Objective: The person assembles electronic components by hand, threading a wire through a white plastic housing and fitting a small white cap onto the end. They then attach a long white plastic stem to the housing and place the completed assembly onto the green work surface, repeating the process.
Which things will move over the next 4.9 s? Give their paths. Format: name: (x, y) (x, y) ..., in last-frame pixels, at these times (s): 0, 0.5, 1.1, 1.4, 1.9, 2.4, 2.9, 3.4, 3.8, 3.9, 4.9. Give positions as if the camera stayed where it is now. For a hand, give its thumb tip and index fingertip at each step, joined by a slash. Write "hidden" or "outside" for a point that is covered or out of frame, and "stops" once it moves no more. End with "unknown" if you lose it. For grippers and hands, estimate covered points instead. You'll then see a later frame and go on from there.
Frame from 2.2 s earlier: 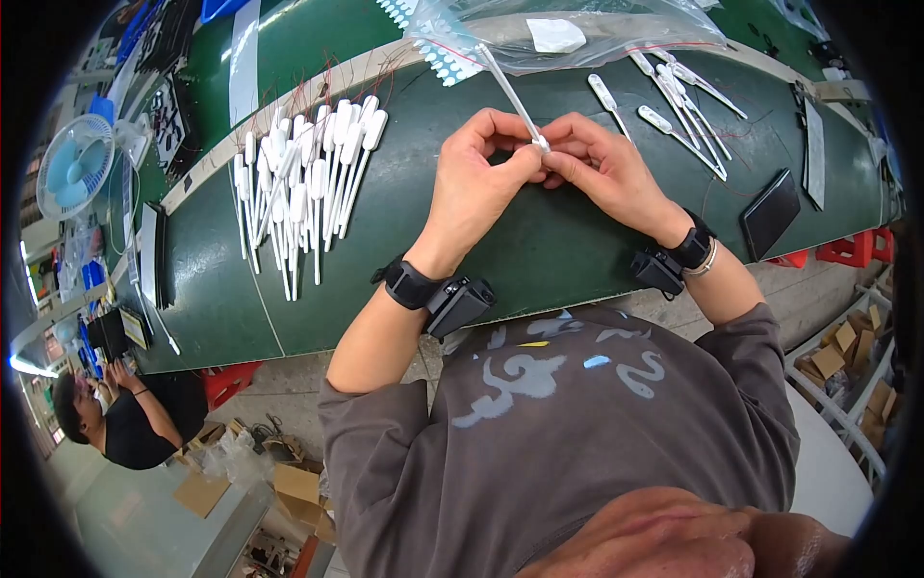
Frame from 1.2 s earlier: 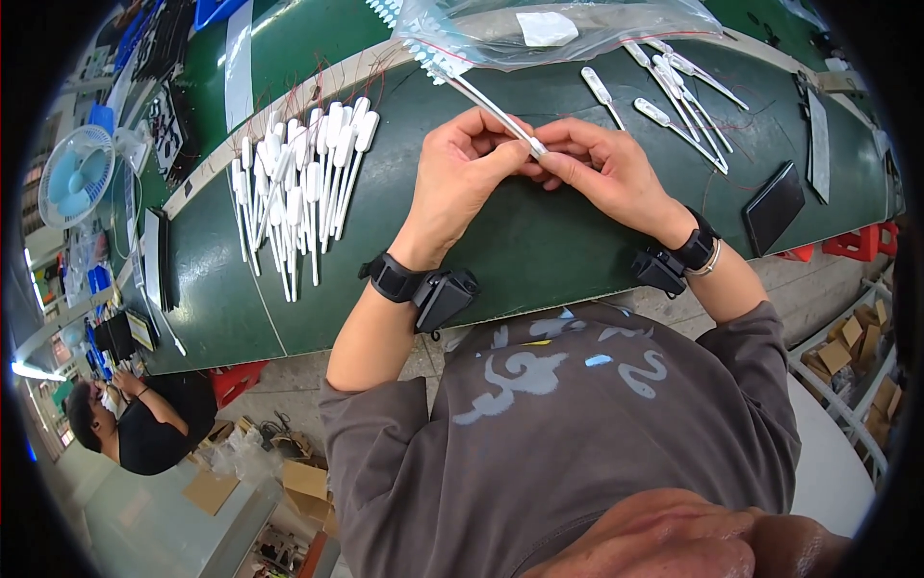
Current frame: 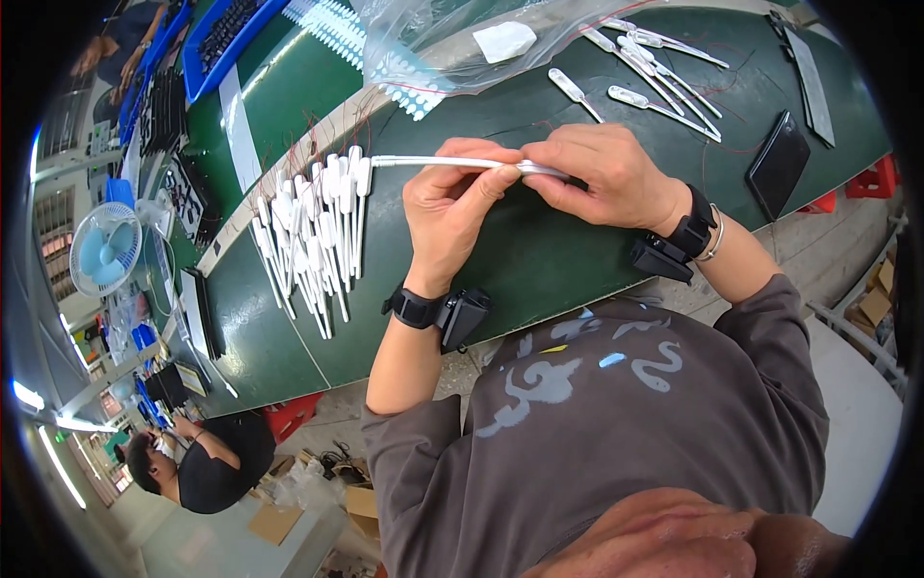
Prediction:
white capped stem assembly with wires: (476, 163) (468, 154) (462, 151) (517, 95) (552, 108) (574, 117) (558, 116) (567, 122) (566, 123) (569, 126) (549, 117)
left hand: (510, 172)/(510, 158) (502, 161)/(504, 148) (495, 156)/(499, 139) (490, 146)/(480, 127) (517, 160)/(509, 143) (518, 167)/(511, 151) (517, 172)/(509, 160) (521, 174)/(514, 163) (519, 175)/(511, 163) (524, 177)/(517, 166) (508, 155)/(546, 166)
right hand: (538, 180)/(525, 157) (539, 173)/(535, 155) (534, 171)/(522, 162) (534, 145)/(505, 140) (539, 142)/(514, 126) (544, 156)/(524, 136) (577, 106)/(551, 93) (610, 89)/(590, 87) (622, 87)/(590, 84) (626, 82)/(589, 81) (544, 133)/(518, 133)

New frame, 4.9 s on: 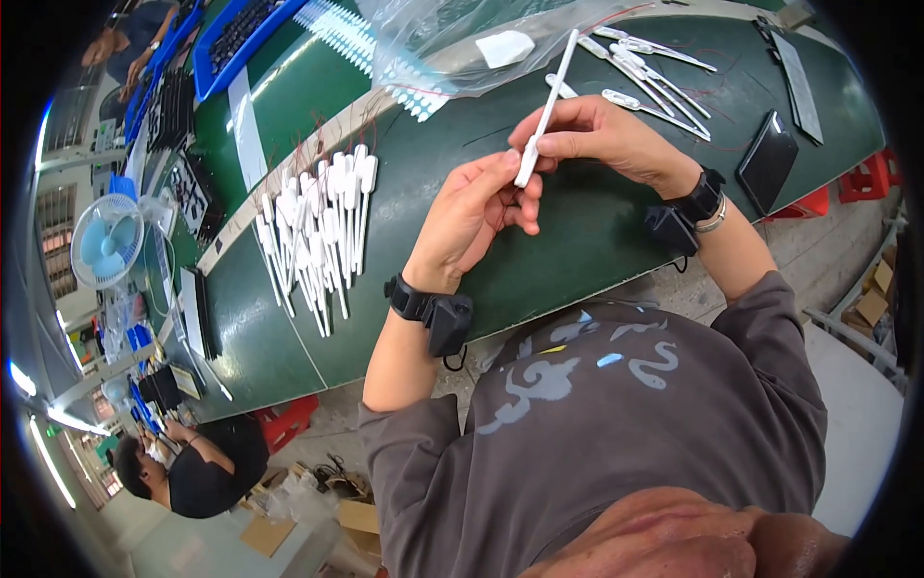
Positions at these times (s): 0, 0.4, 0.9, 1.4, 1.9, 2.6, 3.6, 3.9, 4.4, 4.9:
white capped stem assembly with wires: (546, 116) (555, 86) (572, 101) (563, 102) (526, 188) (322, 249) (325, 256) stops
white open housing with long stem: (578, 108) (578, 108) (578, 108) (578, 108) (578, 108) (578, 108) (595, 127) (584, 123) (521, 171) (453, 155)
thin red and black wire: (561, 159) (561, 159) (561, 159) (561, 159) (561, 159) (561, 159) (561, 159) (558, 192) (496, 230) (481, 161)
left hand: (507, 153)/(544, 165) (514, 164)/(520, 158) (535, 162)/(523, 149) (514, 143)/(498, 138) (499, 132)/(524, 147) (296, 224)/(287, 224) (548, 151)/(554, 141) (526, 194)/(532, 181) (494, 180)/(486, 158) (449, 137)/(459, 126)
right hand: (542, 132)/(517, 134) (558, 89)/(526, 98) (563, 111)/(542, 118) (584, 85)/(541, 86) (528, 194)/(487, 207) (633, 50)/(609, 35) (585, 96)/(566, 93) (610, 107)/(613, 97) (553, 149)/(544, 127) (494, 120)/(481, 106)

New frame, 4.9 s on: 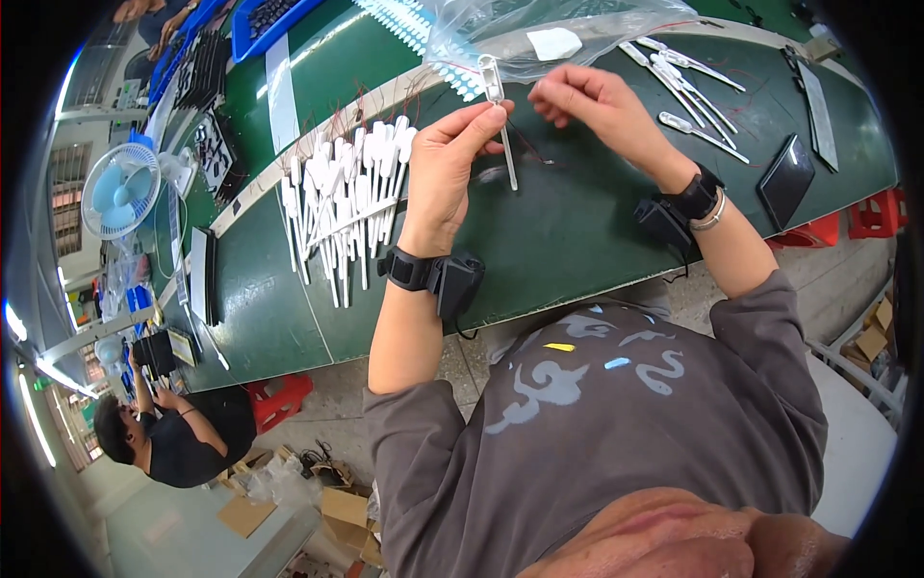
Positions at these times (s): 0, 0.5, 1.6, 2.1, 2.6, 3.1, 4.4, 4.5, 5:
left hand: (499, 112)/(508, 104) (497, 118)/(505, 108) (504, 123)/(512, 114) (504, 122)/(510, 115) (510, 127)/(517, 128) (504, 123)/(521, 122) (503, 132)/(517, 137) (503, 133)/(517, 139) unknown
right hand: (543, 103)/(530, 90) (529, 131)/(524, 142) (529, 127)/(524, 133) (534, 127)/(530, 132) (543, 115)/(545, 109) (538, 121)/(541, 117) (532, 136)/(532, 131) (532, 138)/(533, 134) (541, 115)/(544, 107)

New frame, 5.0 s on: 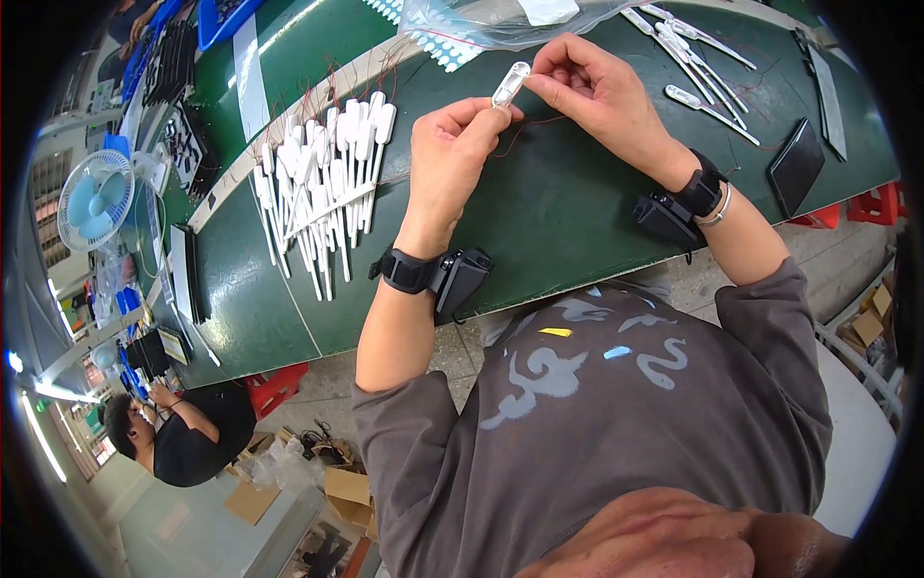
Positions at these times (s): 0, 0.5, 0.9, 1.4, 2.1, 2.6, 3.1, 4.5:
white open housing with long stem: (490, 108) (498, 112) (503, 113) (501, 128) (497, 134) (500, 122) (497, 125) (493, 129)
thin red and black wire: (523, 124) (527, 119) (533, 120) (538, 112) (538, 120) stops
right hand: (535, 86)/(538, 77) (535, 84)/(540, 78) (537, 86)/(541, 79) (533, 97)/(546, 91) (535, 108)/(542, 102) (538, 103)/(532, 97) (538, 105)/(536, 97) (536, 110)/(531, 98)

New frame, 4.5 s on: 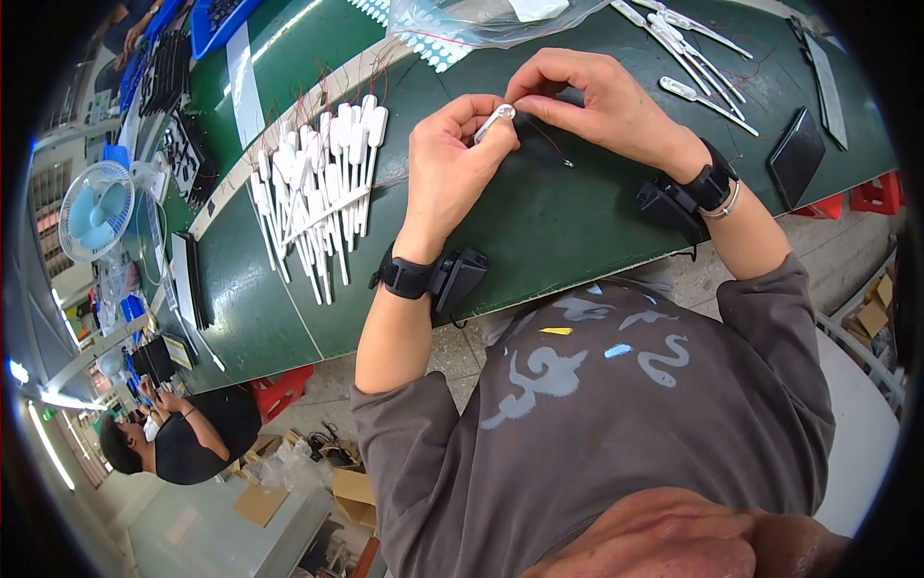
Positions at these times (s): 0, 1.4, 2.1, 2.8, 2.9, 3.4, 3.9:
white open housing with long stem: (485, 129) (489, 118) (448, 142) (492, 93) (499, 93) (521, 111) (566, 159)
thin red and black wire: (528, 120) (524, 120) (500, 114) (460, 106) (467, 111) (489, 78) (510, 84)
left hand: (508, 120)/(510, 114) (495, 111)/(502, 110) (443, 81)/(454, 75) (408, 81)/(422, 78) (418, 83)/(430, 78) (469, 93)/(477, 91) (510, 110)/(515, 118)
right hand: (528, 107)/(522, 95) (529, 102)/(522, 98) (556, 38)/outside (531, 91)/(523, 82) (528, 98)/(522, 92) (517, 111)/(525, 127) (603, 91)/(603, 79)

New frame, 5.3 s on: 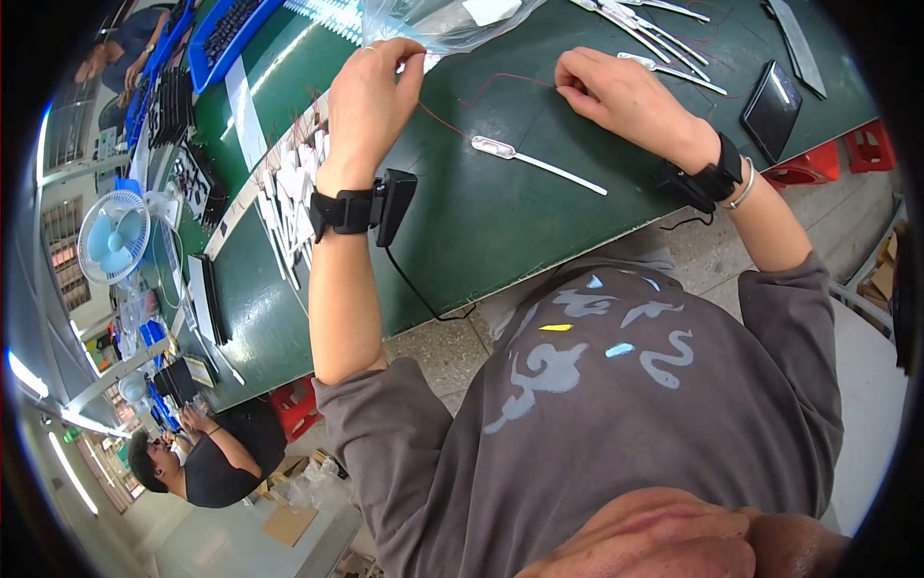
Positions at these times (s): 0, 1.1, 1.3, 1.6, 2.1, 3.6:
white open housing with long stem: (537, 163) (503, 191) (484, 200) (480, 200) (472, 184) (460, 193)
thin red and black wire: (476, 95) (508, 141) (499, 151) (508, 166) (522, 154) (480, 192)
left hand: (429, 65)/(426, 57) (468, 125)/(470, 112) (440, 118)/(432, 107) (458, 177)/(446, 180) (483, 176)/(465, 171) (451, 243)/(443, 246)
right hand: (569, 92)/(574, 83) (581, 176)/(569, 168) (572, 194)/(560, 185) (557, 217)/(544, 210) (549, 170)/(534, 166) (487, 159)/(472, 157)

